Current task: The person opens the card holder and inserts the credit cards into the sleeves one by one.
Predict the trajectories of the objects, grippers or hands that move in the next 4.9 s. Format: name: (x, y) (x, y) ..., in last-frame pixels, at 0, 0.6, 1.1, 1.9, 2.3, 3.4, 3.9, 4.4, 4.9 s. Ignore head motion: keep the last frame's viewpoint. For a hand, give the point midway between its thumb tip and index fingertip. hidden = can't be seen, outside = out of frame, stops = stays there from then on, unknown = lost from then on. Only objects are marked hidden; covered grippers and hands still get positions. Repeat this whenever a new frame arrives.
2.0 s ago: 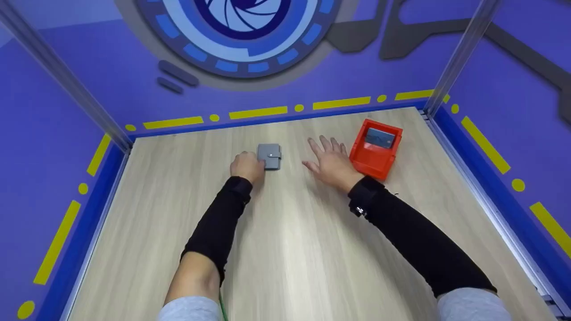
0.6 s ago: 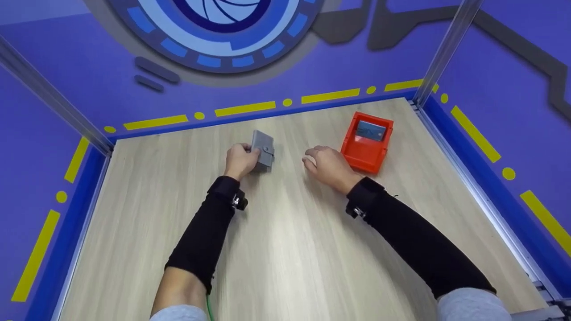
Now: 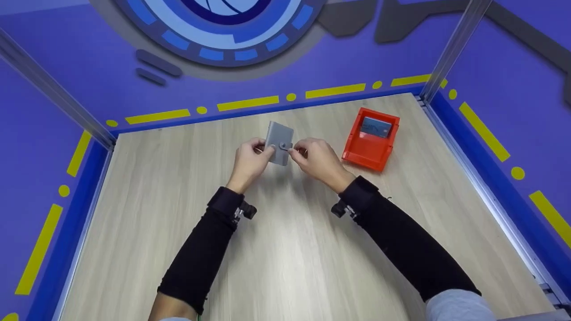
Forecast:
gray card holder: (279, 144) (282, 154) (286, 158) (281, 157) (273, 159) (280, 168) (281, 172) (290, 172) (291, 180)
left hand: (275, 151) (281, 164) (287, 167) (281, 166) (273, 167) (278, 174) (279, 176) (274, 172) (273, 173)
right hand: (295, 156) (291, 164) (298, 167) (294, 161) (301, 158) (298, 161) (296, 166) (298, 167) (301, 169)

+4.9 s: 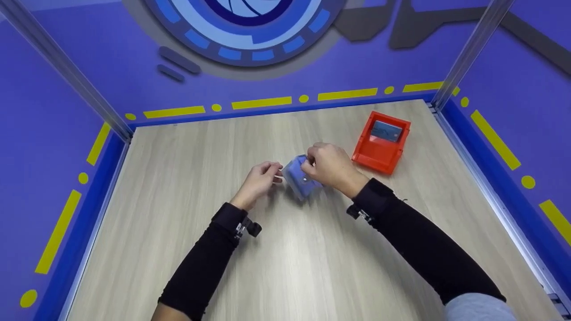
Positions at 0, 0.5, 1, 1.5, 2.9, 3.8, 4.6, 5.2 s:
gray card holder: (301, 177) (297, 180) (296, 182) (295, 187) (295, 193) stops
left hand: (284, 170) (285, 171) (281, 174) (279, 177) (276, 184) (274, 189) stops
right hand: (312, 167) (312, 167) (315, 169) (319, 175) (319, 183) (317, 187) stops

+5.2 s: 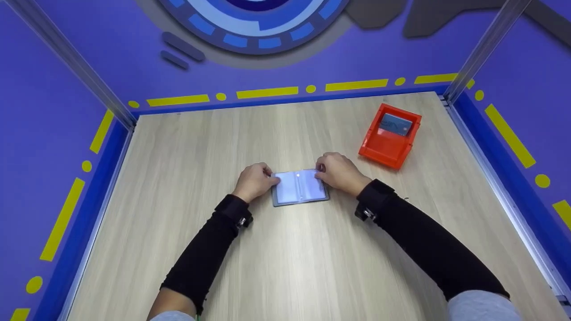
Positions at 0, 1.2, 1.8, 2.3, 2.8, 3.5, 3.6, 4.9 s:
right hand: (319, 178) (312, 172) (296, 172) (300, 173) (318, 157) (395, 120) (403, 121) (411, 120)

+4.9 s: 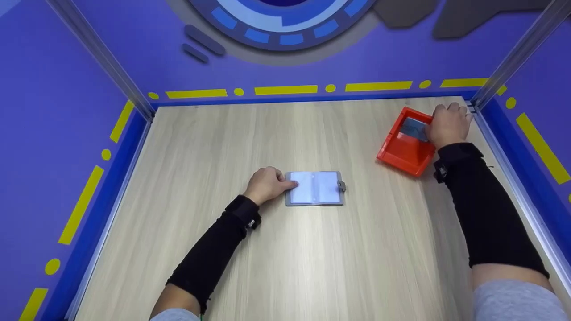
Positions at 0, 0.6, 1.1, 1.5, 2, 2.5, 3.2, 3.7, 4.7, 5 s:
teal credit card: (414, 128) (418, 124) (420, 116) (401, 99) (346, 135) (327, 178) (322, 183) stops
right hand: (434, 126) (435, 122) (433, 115) (411, 108) (359, 148) (342, 183) (337, 192) (337, 192) (337, 192) (342, 192)

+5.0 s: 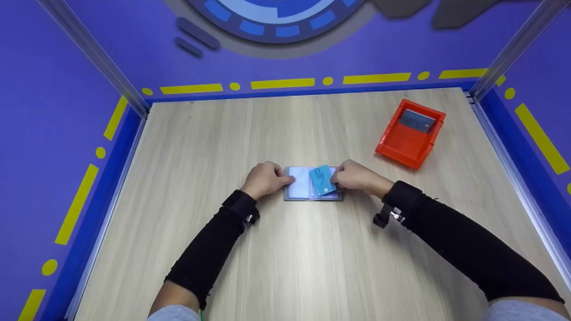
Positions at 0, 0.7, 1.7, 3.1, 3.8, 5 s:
teal credit card: (323, 180) (324, 181) (318, 181) (310, 180) (305, 181) (302, 182)
right hand: (341, 186) (342, 186) (333, 188) (326, 187) (322, 189) (325, 169)

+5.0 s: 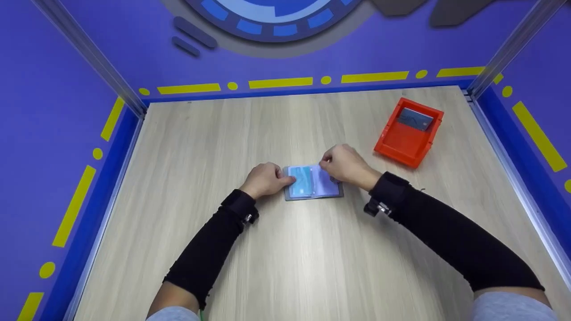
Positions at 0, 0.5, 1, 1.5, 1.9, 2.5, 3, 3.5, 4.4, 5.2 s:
right hand: (324, 169) (334, 171) (334, 172) (334, 171) (333, 168) (330, 165) (312, 166) (306, 169) (334, 147) (406, 117)

